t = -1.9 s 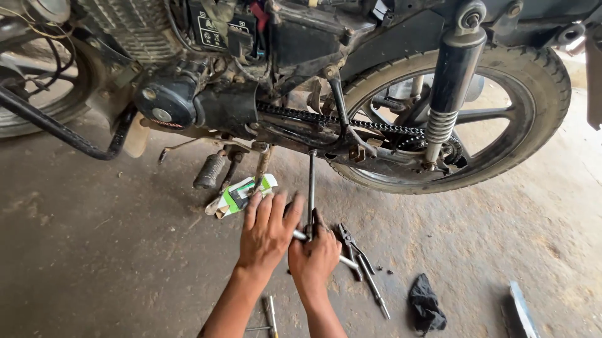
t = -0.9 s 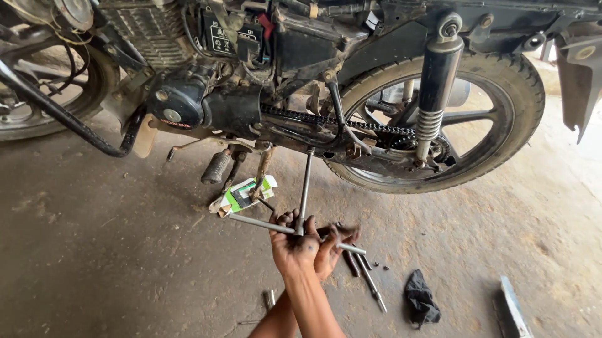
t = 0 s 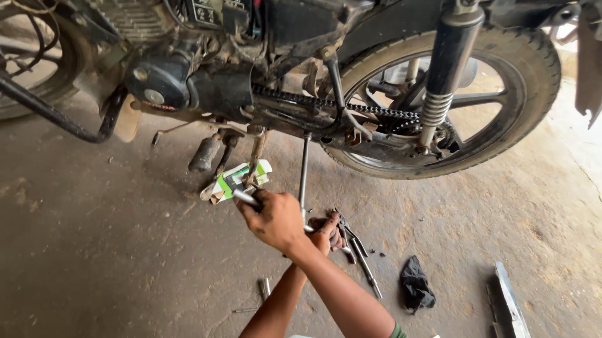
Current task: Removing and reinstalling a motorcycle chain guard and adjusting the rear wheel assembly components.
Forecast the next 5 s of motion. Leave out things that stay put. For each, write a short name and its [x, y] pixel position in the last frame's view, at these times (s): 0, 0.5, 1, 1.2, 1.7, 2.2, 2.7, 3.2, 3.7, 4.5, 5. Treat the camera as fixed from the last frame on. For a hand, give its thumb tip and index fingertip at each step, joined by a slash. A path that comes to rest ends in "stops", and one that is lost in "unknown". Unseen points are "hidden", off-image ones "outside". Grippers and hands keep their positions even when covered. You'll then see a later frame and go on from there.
steel T-handle socket wrench: [302, 192] [314, 174] [303, 194] [300, 196] [293, 194] [295, 196] [294, 202] [299, 191] [335, 206] [394, 210] [397, 209]
left hand: [336, 215]/[327, 237] [318, 223]/[306, 226] [298, 229]/[288, 227] [285, 226]/[272, 231] [270, 211]/[251, 205] [269, 213]/[253, 205] [269, 213]/[256, 206] [279, 194]/[285, 199] [320, 146]/[325, 153] [386, 156]/[389, 163] [376, 203]/[379, 201]
right hand: [241, 203]/[254, 208] [317, 181]/[323, 193] [299, 202]/[292, 204] [306, 206]/[294, 201] [300, 240]/[312, 217] [323, 224]/[324, 227] [304, 250]/[303, 246] [294, 205]/[299, 197] [340, 227]/[337, 222] [397, 222]/[407, 213] [411, 227]/[401, 223]

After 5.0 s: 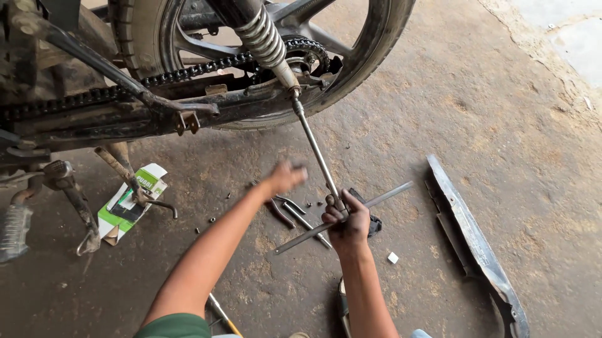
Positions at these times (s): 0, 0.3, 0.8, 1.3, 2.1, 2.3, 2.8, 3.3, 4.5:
steel T-handle socket wrench: [327, 177] [331, 173] [333, 172] [329, 170] [323, 160] [324, 160] [321, 162] [321, 168] [328, 180]
left hand: [308, 173]/[312, 167] [346, 202]/[354, 207] [325, 214]/[314, 223] [301, 182]/[308, 196] [336, 205]/[346, 188] [331, 206]/[343, 187] [339, 208]/[334, 200] [354, 214]/[351, 214] [295, 103]/[301, 114]
right hand: [348, 191]/[338, 190] [360, 191]/[327, 177] [386, 228]/[375, 190] [320, 190]/[337, 180] [330, 199]/[335, 190] [333, 205]/[337, 192] [330, 208]/[343, 203] [336, 205]/[337, 208] [338, 214]/[340, 214]

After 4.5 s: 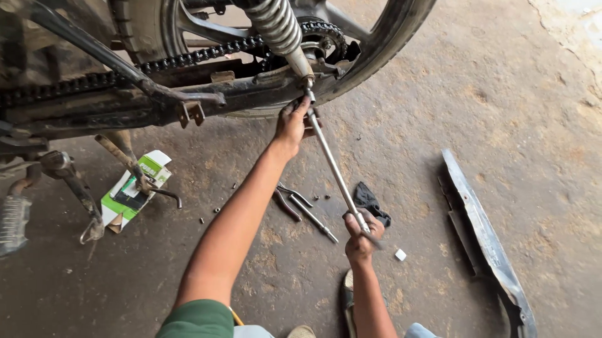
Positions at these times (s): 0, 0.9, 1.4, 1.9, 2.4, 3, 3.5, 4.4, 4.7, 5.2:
steel T-handle socket wrench: [340, 184] [337, 194] [274, 233] [199, 310] stops
long black chain guard: [484, 240] [484, 240] [484, 240] [484, 240] [484, 240] [484, 240] [510, 233] [525, 141] [481, 119] [361, 56]
left hand: [307, 98]/[313, 111] [320, 123]/[315, 129] [245, 215]/[238, 215] [227, 218]/[220, 212] [315, 197]/[300, 188] [428, 209]/[412, 211] [444, 228]/[418, 230] [343, 177]/[335, 171] [256, 150]/[244, 145] [177, 129]/[133, 106]
right hand: [348, 217]/[349, 216] [358, 219]/[354, 229] [296, 226]/[293, 234] [263, 212]/[275, 203] [326, 173]/[329, 155] [464, 271]/[443, 267] [484, 295]/[442, 285] [504, 217]/[494, 211] [452, 189]/[447, 166] [369, 126]/[379, 96]

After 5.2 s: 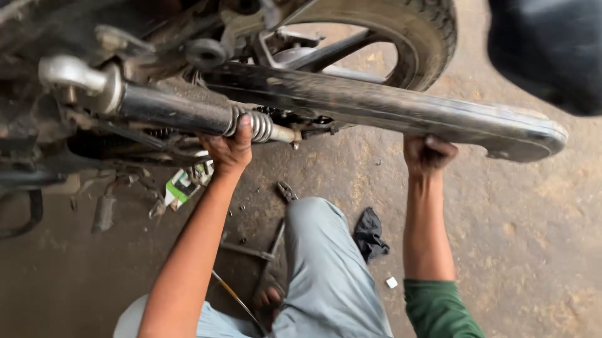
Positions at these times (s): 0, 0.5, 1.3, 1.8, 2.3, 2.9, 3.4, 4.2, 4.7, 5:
long black chain guard: [395, 111] [312, 95] [250, 106] [205, 120] [194, 123] [197, 131] [244, 113] [207, 130] [203, 128] [200, 129]
left hand: [251, 123]/[223, 101] [262, 120]/[200, 94] [184, 122]/[180, 122] [153, 118]/[153, 120] [152, 127]/[149, 124] [153, 130]/[148, 126] [153, 136]/[148, 130] [205, 122]/[160, 134] [178, 142]/[167, 133] [169, 139]/[161, 130]
right hand: [429, 140]/[448, 110] [354, 107]/[362, 72] [362, 89]/[365, 71] [398, 72]/[389, 69] [366, 73]/[342, 93] [379, 81]/[353, 125] [457, 84]/[468, 69] [442, 94]/[450, 71] [439, 96]/[444, 72] [439, 101]/[434, 82]

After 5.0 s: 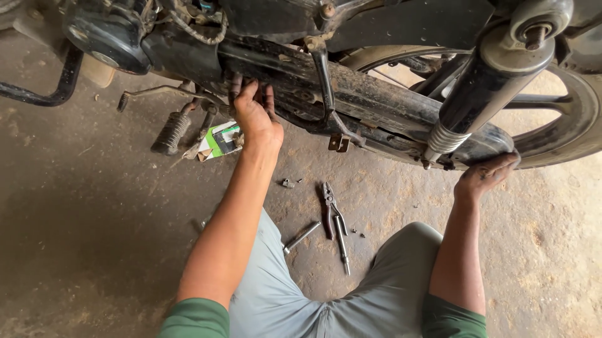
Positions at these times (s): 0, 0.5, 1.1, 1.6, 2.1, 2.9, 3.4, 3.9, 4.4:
long black chain guard: [369, 100] [365, 104] [366, 109] [366, 105] [344, 101] [344, 98] [348, 95] [356, 90] [354, 95]
left hand: [254, 84]/[240, 70] [258, 76]/[241, 65] [292, 79]/[297, 66] [295, 80]/[296, 66] [290, 80]/[294, 59] [284, 86]/[283, 55] [293, 75]/[296, 51] [280, 61]/[283, 35] [281, 67]/[282, 40]
right hand: [516, 161]/[501, 144] [506, 160]/[495, 145] [499, 163]/[496, 146] [494, 160]/[494, 144] [441, 145]/[491, 136] [481, 140]/[479, 131] [482, 133]/[479, 125] [482, 122]/[471, 120] [481, 132]/[476, 116]

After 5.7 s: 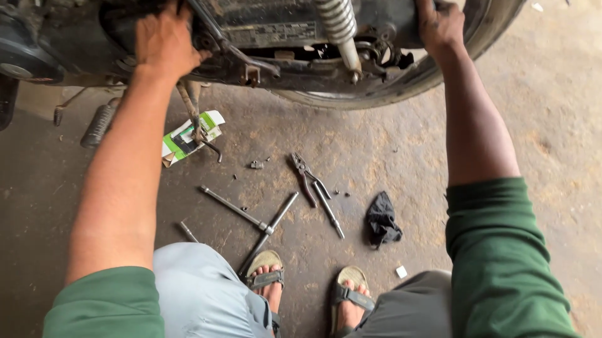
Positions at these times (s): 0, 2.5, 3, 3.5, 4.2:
long black chain guard: [268, 26] hidden [278, 37] [266, 36] hidden
left hand: [207, 61]/[186, 8] [320, 91]/[322, 65] [335, 94]/[334, 69] [309, 90]/[314, 81] [317, 82]/[318, 72]

